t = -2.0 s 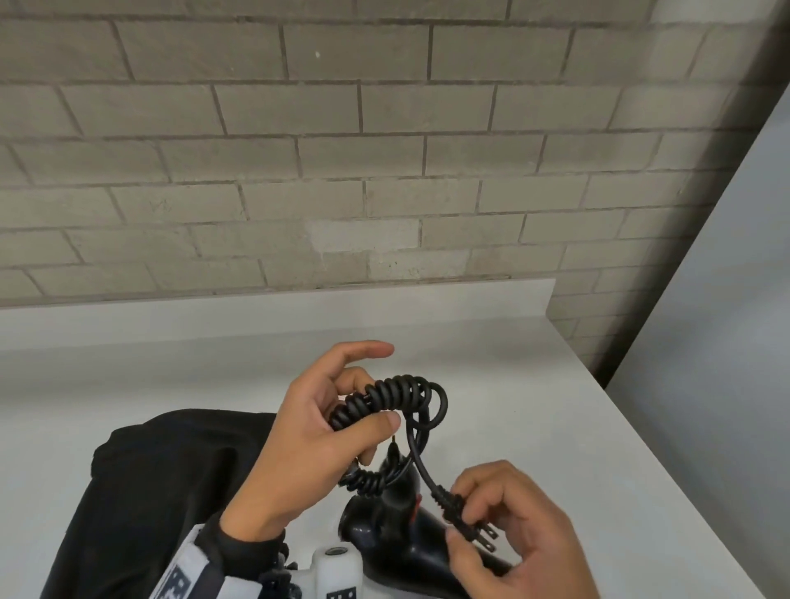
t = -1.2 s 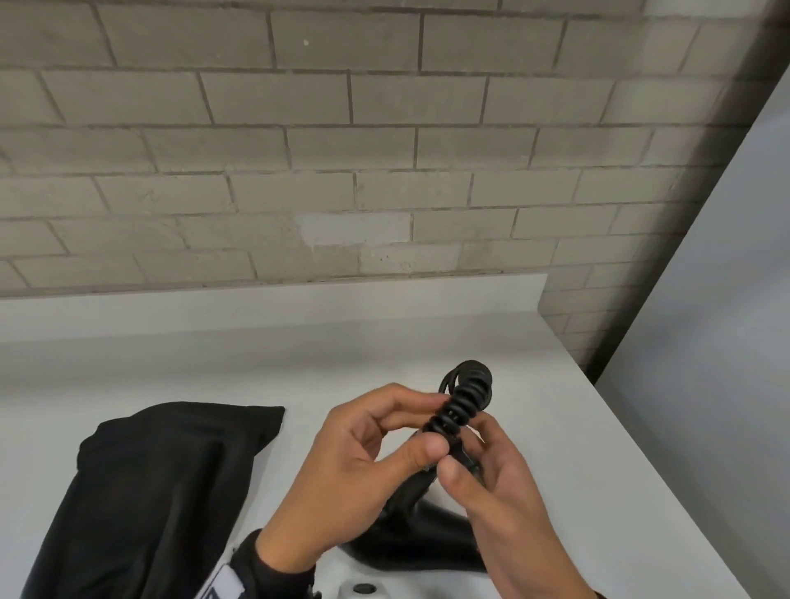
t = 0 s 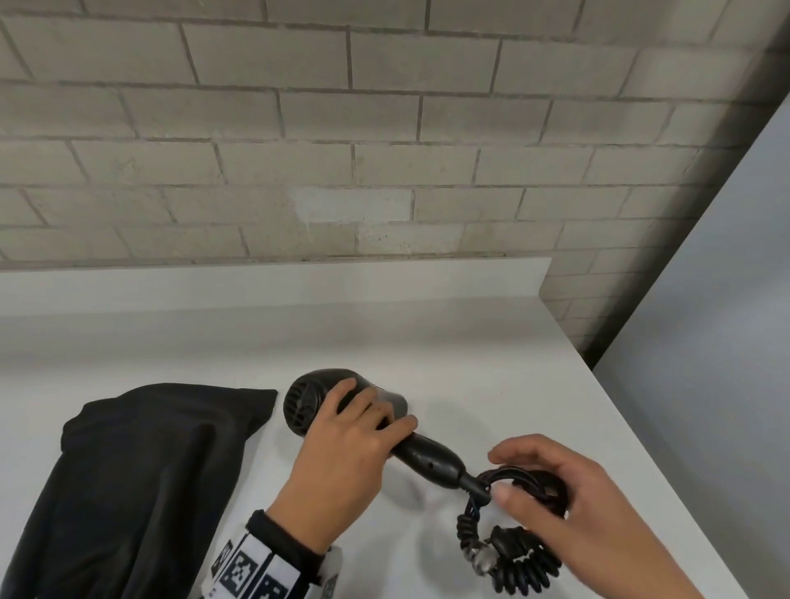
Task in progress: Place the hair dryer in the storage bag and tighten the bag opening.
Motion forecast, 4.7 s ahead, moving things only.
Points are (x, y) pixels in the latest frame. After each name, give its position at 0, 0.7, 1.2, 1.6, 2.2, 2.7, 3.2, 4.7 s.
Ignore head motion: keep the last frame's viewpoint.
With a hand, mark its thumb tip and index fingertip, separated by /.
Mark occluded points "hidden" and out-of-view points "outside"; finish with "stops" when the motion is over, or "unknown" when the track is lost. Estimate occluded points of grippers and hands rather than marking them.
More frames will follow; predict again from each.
black hair dryer with coiled cord: (389, 426) (417, 401) (498, 398) (519, 415) (512, 430) (536, 440) (507, 449) (458, 551)
black drawstring storage bag: (138, 488) (138, 488) (138, 488) (108, 505) (202, 489) (284, 458) (305, 454) (374, 490)
left hand: (378, 470)/(409, 438) (397, 455)/(422, 421) outside/(187, 548) outside/(166, 542) (330, 545)/(318, 445) (366, 468)/(355, 405) (375, 400)/(371, 414) (367, 537)/(374, 475)
right hand: (493, 504)/(487, 456) (450, 486)/(447, 452) (526, 483)/(499, 485) (547, 501)/(509, 498) (553, 539)/(501, 512) outside/(535, 539) (542, 570)/(502, 550) (440, 525)/(429, 538)

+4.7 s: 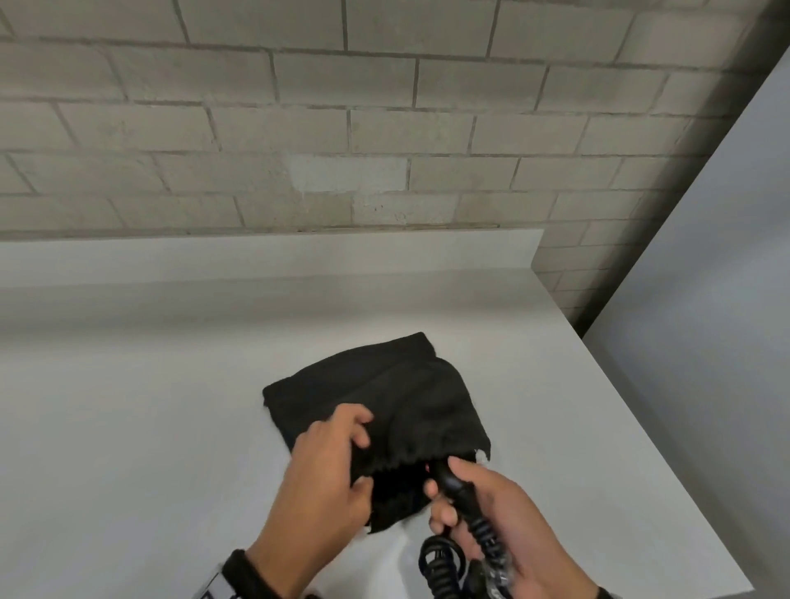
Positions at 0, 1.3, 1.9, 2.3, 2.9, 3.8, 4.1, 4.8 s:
black hair dryer with coiled cord: (454, 488) (408, 505) (415, 510) (443, 483) (437, 481) (425, 470) (418, 455) hidden
black drawstring storage bag: (383, 414) (390, 401) (392, 403) (399, 392) (401, 384) (404, 388) (397, 386) (392, 399)
left hand: (370, 481)/(376, 424) (416, 572)/(371, 489) (415, 540)/(378, 496) (391, 509)/(358, 474) (365, 469)/(394, 452) (389, 512)/(408, 474) (390, 514)/(411, 478) (382, 546)/(412, 526)
right hand: (438, 465)/(428, 478) (409, 448)/(430, 462) (414, 481)/(400, 465) (462, 423)/(440, 424) (461, 426)/(432, 421) (439, 422)/(421, 409) (425, 422)/(418, 405) (413, 459)/(414, 442)

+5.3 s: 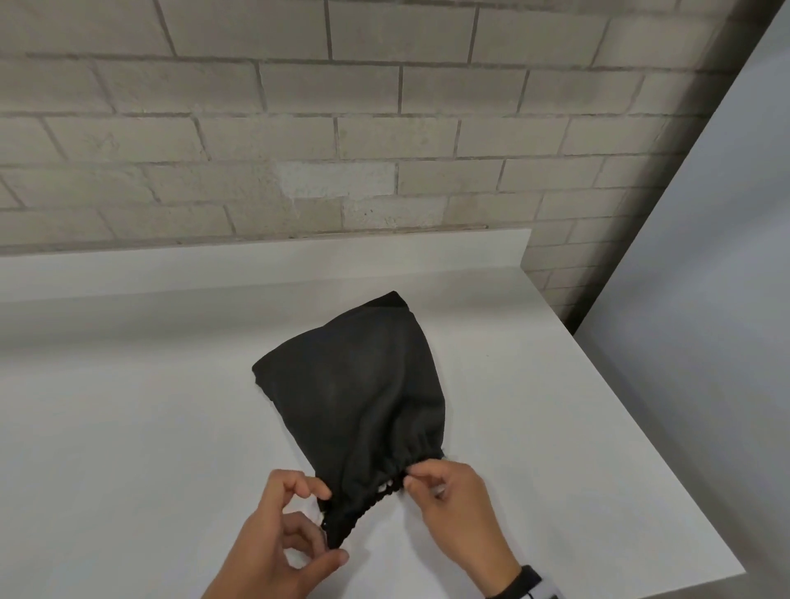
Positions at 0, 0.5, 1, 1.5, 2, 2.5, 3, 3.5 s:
black drawstring storage bag: (355, 401) (352, 404) (347, 409) (351, 431) (348, 428) (353, 417) (350, 404) (270, 342)
left hand: (348, 570)/(313, 504) (342, 529)/(323, 500) (333, 510)/(327, 491) (250, 553)/(250, 529) (255, 492)/(262, 500) (349, 449)/(283, 448) (362, 501)/(340, 445) (275, 397)/(263, 360)
right hand: (404, 478)/(401, 481) (425, 464)/(434, 461) (418, 464)/(429, 477) (483, 521)/(484, 516) (468, 485)/(470, 480) (374, 443)/(416, 431) (343, 471)/(342, 437) (269, 376)/(265, 363)

